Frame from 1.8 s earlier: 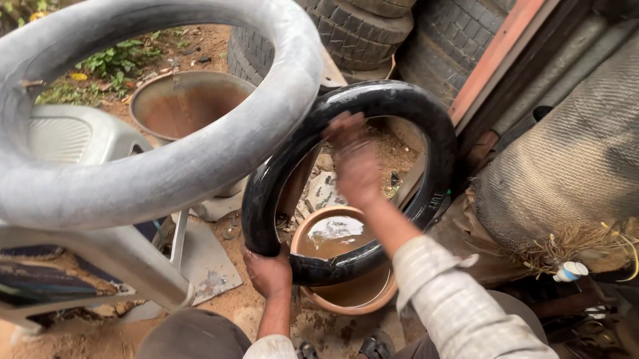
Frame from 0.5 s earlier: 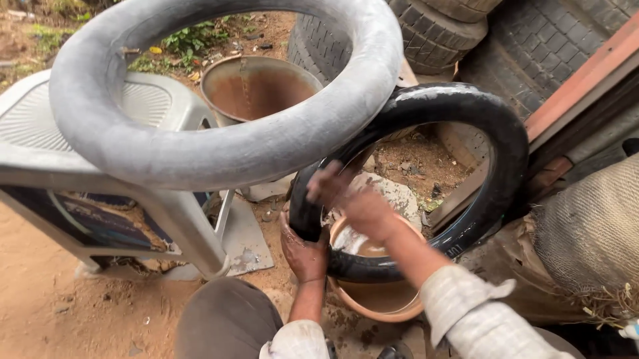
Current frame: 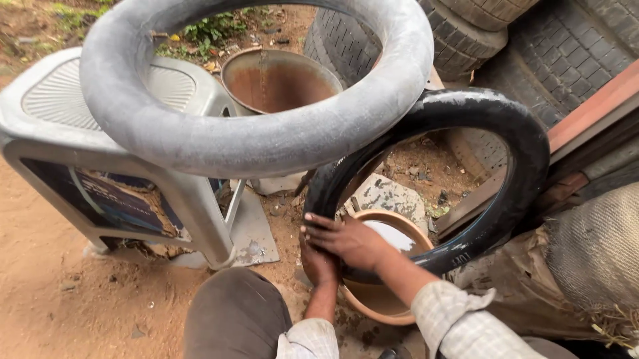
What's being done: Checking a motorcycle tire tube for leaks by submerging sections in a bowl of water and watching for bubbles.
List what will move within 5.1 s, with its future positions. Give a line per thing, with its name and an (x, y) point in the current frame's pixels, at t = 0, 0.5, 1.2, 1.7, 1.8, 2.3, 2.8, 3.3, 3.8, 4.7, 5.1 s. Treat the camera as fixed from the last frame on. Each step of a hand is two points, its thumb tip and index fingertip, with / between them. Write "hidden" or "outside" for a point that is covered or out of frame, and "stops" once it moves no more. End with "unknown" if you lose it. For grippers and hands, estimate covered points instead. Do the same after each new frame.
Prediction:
black inner tube with blue stripe: (426, 185) (426, 188) (422, 185) (424, 190) (422, 183) (425, 174) (432, 176) (423, 176) (425, 173) (461, 215) (542, 282)
left hand: (316, 234)/(309, 226) (332, 234)/(305, 224) (332, 238)/(309, 233) (345, 244)/(305, 230) (337, 237)/(307, 232) (341, 230)/(306, 211) (375, 173)/(353, 140) (297, 241)/(319, 251) (386, 167)/(354, 140) (325, 230)/(341, 247) (353, 244)/(348, 239)
right hand: (334, 243)/(305, 235) (338, 235)/(307, 226) (319, 186)/(365, 158) (325, 190)/(361, 168) (327, 239)/(334, 220) (413, 265)/(415, 254) (474, 142)/(512, 81) (465, 133)/(485, 93) (462, 134)/(483, 98) (561, 205)/(619, 177) outside

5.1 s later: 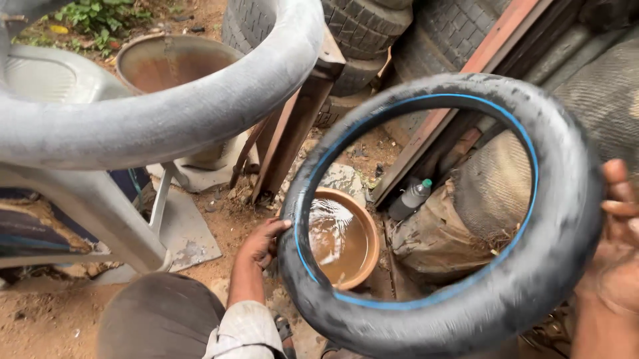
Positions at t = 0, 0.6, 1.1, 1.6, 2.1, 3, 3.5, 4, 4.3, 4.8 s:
black inner tube with blue stripe: (439, 213) (422, 167) (345, 165) (352, 163) (349, 163) (351, 155) (359, 157) (359, 164) (362, 162) (351, 163)
dusty gray inner tube: (125, 50) (125, 50) (125, 50) (125, 50) (125, 50) (125, 50) (125, 50) (89, 87) (15, 104) (18, 113)
left hand: (289, 223)/(287, 221) (281, 212)/(263, 179) (259, 205)/(228, 188) (262, 180)/(217, 172) (256, 172)/(235, 167) (268, 197)/(242, 172) (278, 190)/(238, 168) (164, 138)/(156, 148) (103, 156)/(97, 167) (224, 174)/(211, 182)
right hand: (635, 218)/(615, 208) (521, 240)/(544, 238) (441, 193)/(457, 177) (354, 239)/(356, 236) (345, 262)/(347, 261) (328, 127)/(330, 90) (361, 114)/(369, 65) (360, 126)/(371, 75) stops

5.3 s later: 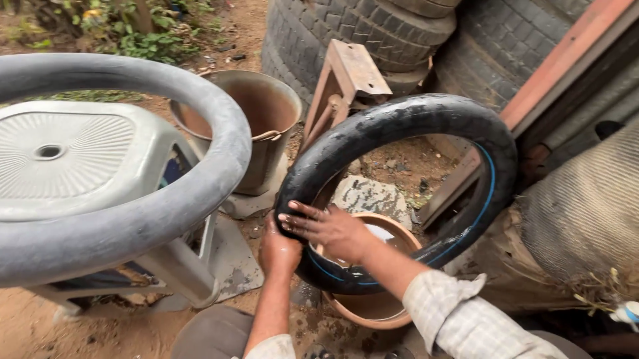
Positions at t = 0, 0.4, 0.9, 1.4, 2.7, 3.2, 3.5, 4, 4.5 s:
black inner tube with blue stripe: (396, 193) (393, 197) (395, 198) (394, 196) (396, 186) (395, 189) (396, 187) (387, 196) (388, 184)
left hand: (304, 231)/(276, 211) (307, 236)/(274, 209) (309, 235)/(278, 209) (309, 235)/(276, 210) (314, 234)/(277, 210) (309, 234)/(273, 213) (311, 236)/(274, 211) (311, 227)/(270, 198) (307, 223)/(271, 195)
right hand: (320, 233)/(285, 222) (426, 155)/(465, 113) (463, 142)/(472, 98) (310, 207)/(283, 184) (337, 198)/(295, 187) (330, 213)/(287, 200) (365, 153)/(340, 115) (335, 185)/(292, 159) (437, 138)/(461, 83)

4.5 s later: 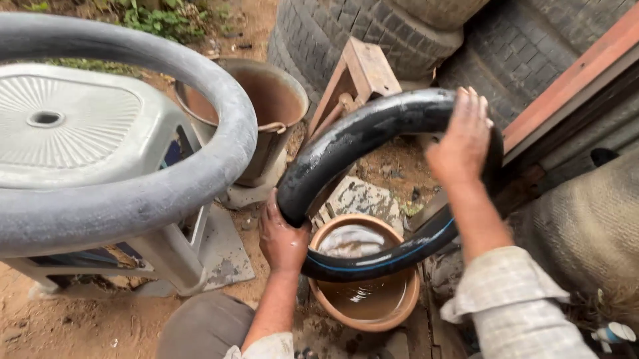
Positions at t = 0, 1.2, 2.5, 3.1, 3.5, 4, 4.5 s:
black inner tube with blue stripe: (389, 185) (393, 191) (392, 173) (392, 167) (397, 170) (390, 173) (395, 180)
left hand: (305, 219)/(272, 188) (302, 215)/(275, 187) (306, 214)/(269, 185) (308, 210)/(268, 186) (309, 206)/(271, 173) (294, 187)/(273, 172) (286, 201)/(275, 178)
right hand: (440, 145)/(469, 93) (312, 212)/(277, 200) (403, 136)/(401, 95) (401, 193)/(414, 182) (375, 296)/(372, 298) (464, 156)/(445, 159) (333, 202)/(291, 177)

